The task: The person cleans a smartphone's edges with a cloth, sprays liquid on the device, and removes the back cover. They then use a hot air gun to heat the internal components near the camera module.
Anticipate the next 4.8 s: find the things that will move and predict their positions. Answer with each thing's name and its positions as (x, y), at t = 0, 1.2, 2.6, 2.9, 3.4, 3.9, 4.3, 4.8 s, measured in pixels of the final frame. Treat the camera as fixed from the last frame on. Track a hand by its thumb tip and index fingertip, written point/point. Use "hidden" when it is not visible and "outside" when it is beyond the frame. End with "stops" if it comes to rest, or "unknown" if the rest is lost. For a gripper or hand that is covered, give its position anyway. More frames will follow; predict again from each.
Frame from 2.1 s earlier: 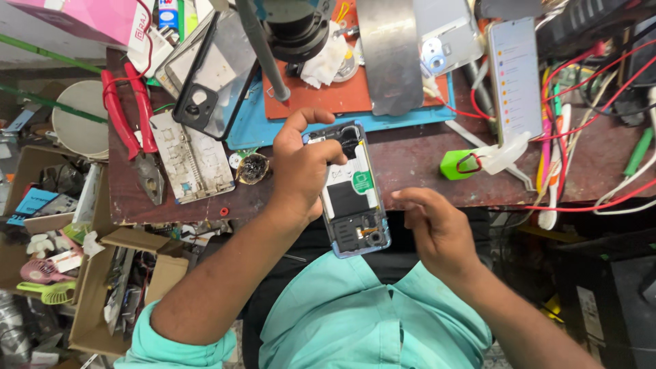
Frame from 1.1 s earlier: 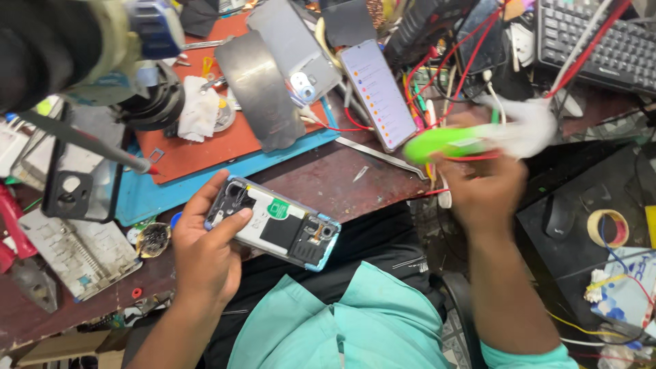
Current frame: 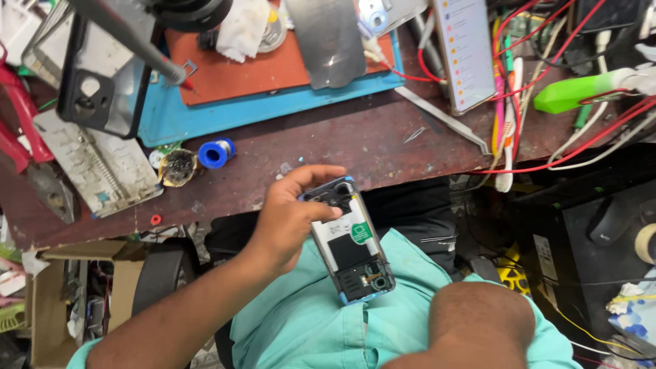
opened smartphone with blue frame: (346, 241) (331, 161) (321, 162) (320, 162) (322, 162) (324, 162) (330, 160) (331, 162)
grey pen-shaped electric screwdriver: (429, 53) (429, 53) (429, 53) (430, 39) (422, 66) (477, 170) (442, 91) (414, 97)
left hand: (334, 213)/(342, 175) (332, 196)/(305, 133) (328, 199)/(297, 137) (330, 200)/(297, 137) (332, 200)/(299, 137) (341, 211)/(310, 131) (369, 193)/(343, 129) (368, 193)/(342, 129)
right hand: outside (371, 187)/(353, 126) (434, 90)/(439, 81) (424, 48)/(427, 49) (430, 104)/(454, 53) (490, 182)/(466, 145) (436, 85)/(460, 58) (413, 96)/(434, 77)

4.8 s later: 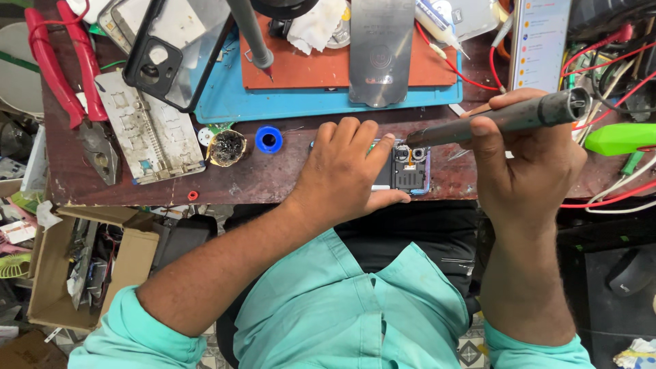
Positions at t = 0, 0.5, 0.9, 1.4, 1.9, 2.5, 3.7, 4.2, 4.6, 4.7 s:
grey pen-shaped electric screwdriver: (499, 121) (482, 135) (481, 142) (485, 143) (485, 144) (523, 154) (507, 129) (501, 137) stops
left hand: (402, 205)/(388, 137) (401, 206)/(390, 139) (402, 206)/(390, 139) (401, 206)/(389, 140) (406, 187)/(389, 141) (395, 153)/(390, 148) (395, 157)/(382, 159) (395, 159)/(385, 156) stops
right hand: (478, 118)/(501, 102) (453, 130)/(469, 113) (445, 131)/(464, 126) (451, 125)/(468, 117) (450, 124)/(469, 121) (490, 138)/(506, 121) (486, 107)/(503, 108) (461, 127)/(485, 113) (465, 128)/(486, 119) (466, 129)/(487, 119)

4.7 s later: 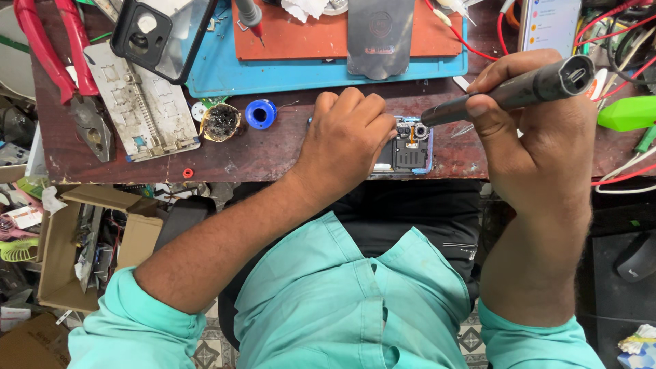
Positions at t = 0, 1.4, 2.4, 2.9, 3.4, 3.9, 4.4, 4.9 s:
grey pen-shaped electric screwdriver: (507, 96) (520, 98) (531, 81) (537, 84) (515, 82) (448, 101) (442, 102) (539, 115)
left hand: (395, 135)/(388, 131) (403, 139)/(381, 141) (389, 137)/(378, 140) (390, 138)/(377, 139) (389, 140)/(380, 137) (389, 138)/(379, 137) (381, 136)/(378, 139) (388, 137)/(379, 137)
right hand: (469, 98)/(492, 87) (491, 88)/(513, 86) (507, 72)/(524, 72) (511, 79)/(529, 75) (486, 106)/(507, 78) (427, 122)/(443, 97) (419, 117)/(438, 95) (549, 64)/(531, 68)

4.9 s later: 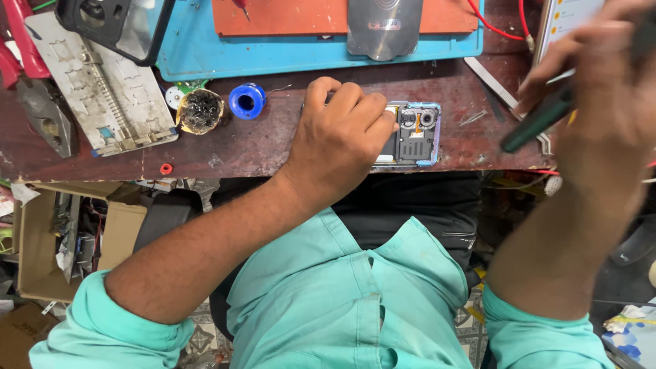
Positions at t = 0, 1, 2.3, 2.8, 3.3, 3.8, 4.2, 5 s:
grey pen-shaped electric screwdriver: (562, 103) (553, 77) (545, 82) (546, 92) (548, 88) (545, 87) (545, 88) (541, 94)
right hand: (580, 44)/(556, 48) (582, 60)/(582, 63) (529, 101)/(566, 77) (574, 94)/(580, 83) (565, 90)/(571, 78) (539, 98)/(572, 72) (534, 106)/(568, 84) (548, 95)/(566, 84)

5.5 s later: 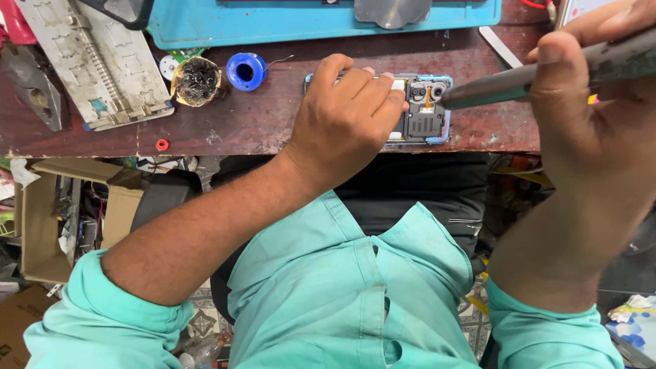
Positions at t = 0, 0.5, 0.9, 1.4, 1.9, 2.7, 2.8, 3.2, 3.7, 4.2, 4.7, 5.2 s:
grey pen-shaped electric screwdriver: (556, 75) (549, 70) (553, 81) (552, 82) (548, 80) (534, 78) (532, 78) (527, 76) (526, 72) (524, 70) (522, 76) (529, 71)
right hand: (557, 67)/(590, 52) (534, 71)/(581, 51) (518, 88)/(571, 56) (513, 92)/(536, 82) (525, 80)/(538, 71) (547, 79)/(541, 73) (545, 79)/(541, 71) (527, 83)/(531, 69) (524, 82)/(526, 68) (489, 74)/(502, 59) (495, 80)/(518, 55) (510, 83)/(547, 48)

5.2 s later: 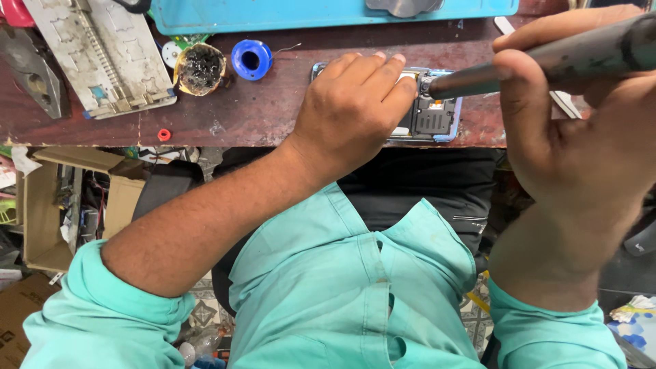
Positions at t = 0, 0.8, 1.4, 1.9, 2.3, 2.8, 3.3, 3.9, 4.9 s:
opened smartphone with blue frame: (386, 101) (385, 104) (384, 104) (384, 104) (384, 104) (383, 105) (379, 89) stops
grey pen-shaped electric screwdriver: (545, 63) (597, 52) (622, 45) outside (602, 67) (583, 57) (587, 45) (592, 43) (599, 56)
left hand: (399, 92)/(401, 80) (403, 91)/(404, 77) outside outside outside/(331, 7) (412, 151)/(428, 85) (410, 130)/(420, 71) (409, 130)/(410, 79) (407, 129)/(403, 79)
right hand: (525, 75)/(565, 38) (629, 53)/(632, 35) (610, 63)/outside (623, 61)/outside (555, 67)/outside (537, 56)/outside (550, 46)/outside (554, 46)/outside (528, 71)/outside

